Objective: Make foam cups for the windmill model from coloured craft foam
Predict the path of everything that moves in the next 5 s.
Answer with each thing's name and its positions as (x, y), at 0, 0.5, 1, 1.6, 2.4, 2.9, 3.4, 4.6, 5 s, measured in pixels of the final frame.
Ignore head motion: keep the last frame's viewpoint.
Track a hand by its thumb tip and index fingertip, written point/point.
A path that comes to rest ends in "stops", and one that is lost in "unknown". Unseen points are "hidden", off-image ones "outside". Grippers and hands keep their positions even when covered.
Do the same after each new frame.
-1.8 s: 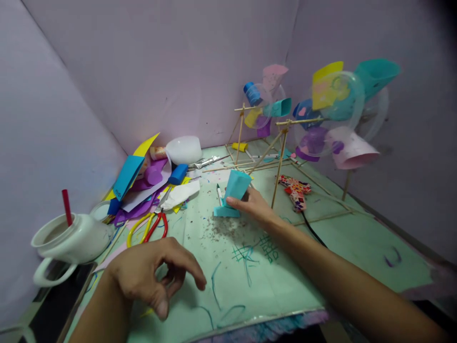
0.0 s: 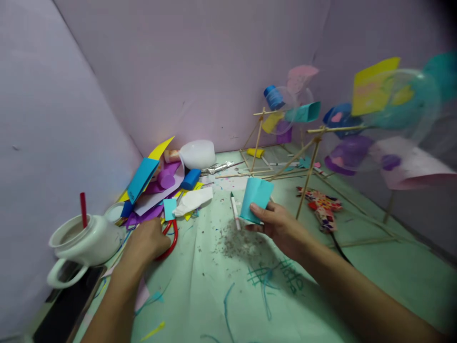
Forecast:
teal foam cup: (256, 200) (256, 204) (253, 222) (234, 252) (240, 250) (238, 258) (222, 262) (227, 275) (235, 276)
red and yellow scissors: (169, 238) (139, 219) (177, 233) (179, 240) (175, 234) (169, 242) stops
floral hot glue gun: (321, 207) (321, 207) (321, 207) (321, 207) (321, 207) (321, 207) (321, 207) hidden (297, 274)
left hand: (163, 240)/(164, 236) (155, 215)/(153, 206) (199, 217)/(187, 212) (206, 225)/(190, 218) (177, 228)/(174, 228) (208, 234)/(212, 229) (214, 232)/(220, 237) (218, 238)/(227, 240) (222, 243)/(229, 246)
right hand: (249, 206)/(244, 205) (247, 220)/(242, 200) (239, 243)/(238, 213) (234, 239)/(224, 213) (238, 230)/(230, 223) (234, 234)/(224, 226) (262, 235)/(252, 226) unknown

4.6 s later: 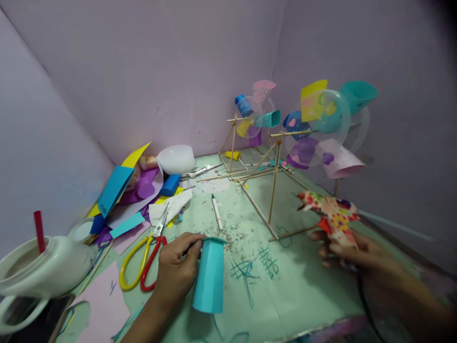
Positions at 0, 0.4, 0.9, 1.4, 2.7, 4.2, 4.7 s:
teal foam cup: (210, 275) (217, 275) (220, 278) (220, 282) (211, 279) (225, 288) (228, 290)
floral hot glue gun: hidden (272, 261) (266, 266) (264, 267) (281, 265) (267, 272) (267, 272)
left hand: (200, 241)/(208, 241) (204, 245)/(211, 247) (206, 247)/(214, 250) (207, 248)/(216, 250) (213, 247)/(216, 251) (209, 256)/(219, 255) (209, 258)/(220, 257)

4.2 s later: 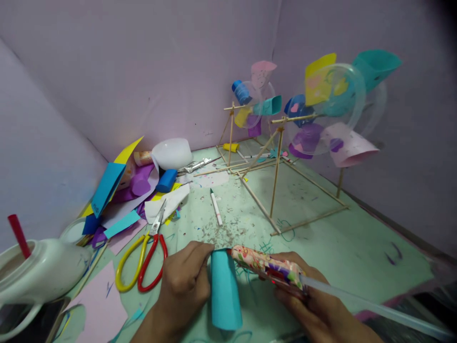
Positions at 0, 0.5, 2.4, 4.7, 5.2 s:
teal foam cup: (225, 289) (229, 290) (225, 266) (213, 287) (227, 285)
floral hot glue gun: (270, 270) (270, 270) (284, 186) (282, 189) (282, 189)
left hand: (208, 255)/(218, 254) (207, 257)/(219, 255) (205, 247)/(210, 249) unknown
right hand: (279, 288)/(265, 269) (279, 287)/(263, 268) (291, 180)/(289, 174) (225, 288)/(200, 278) (235, 289)/(204, 270)

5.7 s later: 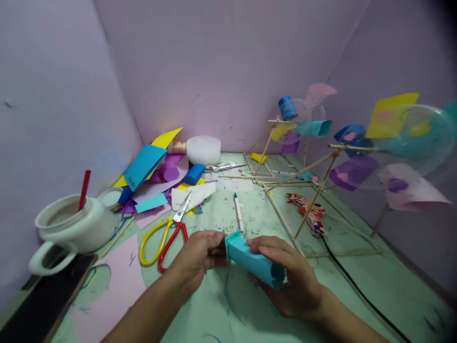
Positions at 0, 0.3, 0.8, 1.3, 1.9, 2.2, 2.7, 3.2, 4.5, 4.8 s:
teal foam cup: (253, 260) (254, 260) (257, 257) (251, 258) (237, 247) (238, 250) (232, 242) (265, 232) (273, 217) (275, 216)
dark blue foam cup: (194, 174) (194, 174) (194, 174) (194, 174) (194, 174) (194, 174) (194, 174) (194, 174) (198, 166) (203, 159)
left hand: (228, 235)/(229, 242) (235, 233)/(234, 245) (227, 227)/(223, 229) (240, 265)/(243, 250) (224, 245)/(226, 241) (222, 245)/(227, 241) (218, 239)/(221, 234) (229, 231)/(226, 225) (205, 166)/(199, 161) (213, 170)/(203, 160)
right hand: (263, 273)/(260, 253) (266, 278)/(256, 254) (269, 273)/(249, 261) (257, 269)/(255, 237) (270, 229)/(269, 225) (262, 238)/(262, 230) (260, 248)/(257, 224) (268, 235)/(264, 213) (275, 218)/(272, 201) (282, 211)/(275, 200)

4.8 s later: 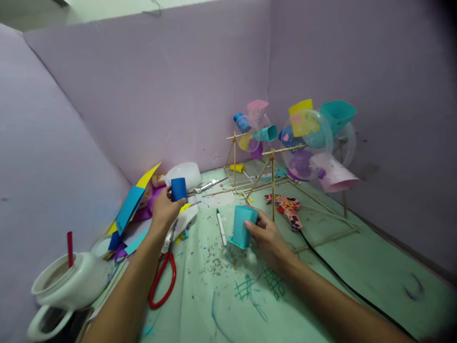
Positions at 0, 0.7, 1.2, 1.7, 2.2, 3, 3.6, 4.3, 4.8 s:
teal foam cup: (243, 227) (240, 232) (236, 236) (232, 236) (237, 243) (243, 243) (242, 237) (239, 239) (239, 241)
dark blue foam cup: (179, 190) (196, 230) (210, 238) (213, 239) (218, 250) (215, 244) (220, 199) stops
purple foam cup: (155, 200) (155, 200) (155, 200) (155, 200) (155, 200) (155, 200) (159, 195) (172, 205) (212, 258)
left hand: (187, 198)/(179, 190) (204, 242)/(197, 227) (219, 252)/(206, 230) (223, 255)/(213, 235) (222, 270)/(219, 244) (213, 258)/(211, 233) (173, 202)/(169, 197) (176, 206)/(169, 199) (219, 273)/(211, 241)
right hand: (244, 221)/(243, 210) (241, 217)/(234, 223) (231, 234)/(230, 225) (234, 239)/(230, 216) (236, 261)/(234, 236) (238, 257)/(235, 236) (236, 248)/(236, 229) (237, 251)/(233, 232) (238, 257)/(234, 233)

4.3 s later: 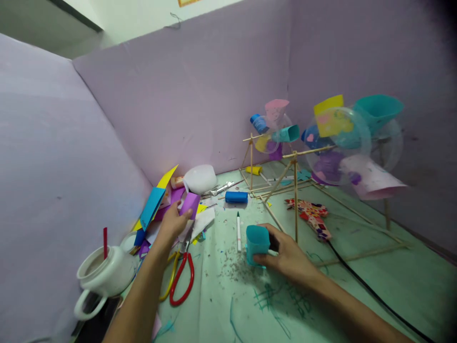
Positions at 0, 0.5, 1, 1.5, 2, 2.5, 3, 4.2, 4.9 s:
teal foam cup: (257, 245) (257, 247) (258, 246) (248, 230) (217, 224) stops
purple foam cup: (189, 206) (230, 262) (230, 266) (223, 253) (220, 263) (221, 263) (221, 261) (211, 266) (214, 272)
left hand: (193, 208)/(186, 200) (237, 278)/(228, 244) (235, 275)/(228, 244) (232, 269)/(218, 239) (228, 276)/(220, 240) (225, 276)/(217, 237) (221, 263)/(222, 239) (218, 264)/(215, 244) (223, 272)/(223, 254)
right hand: (256, 257)/(251, 236) (256, 264)/(252, 238) (255, 264)/(249, 237) (247, 232)/(251, 210) (228, 292)/(221, 228) (230, 286)/(232, 244) (224, 276)/(229, 246) (334, 238)/(335, 235) (303, 216)/(324, 224)

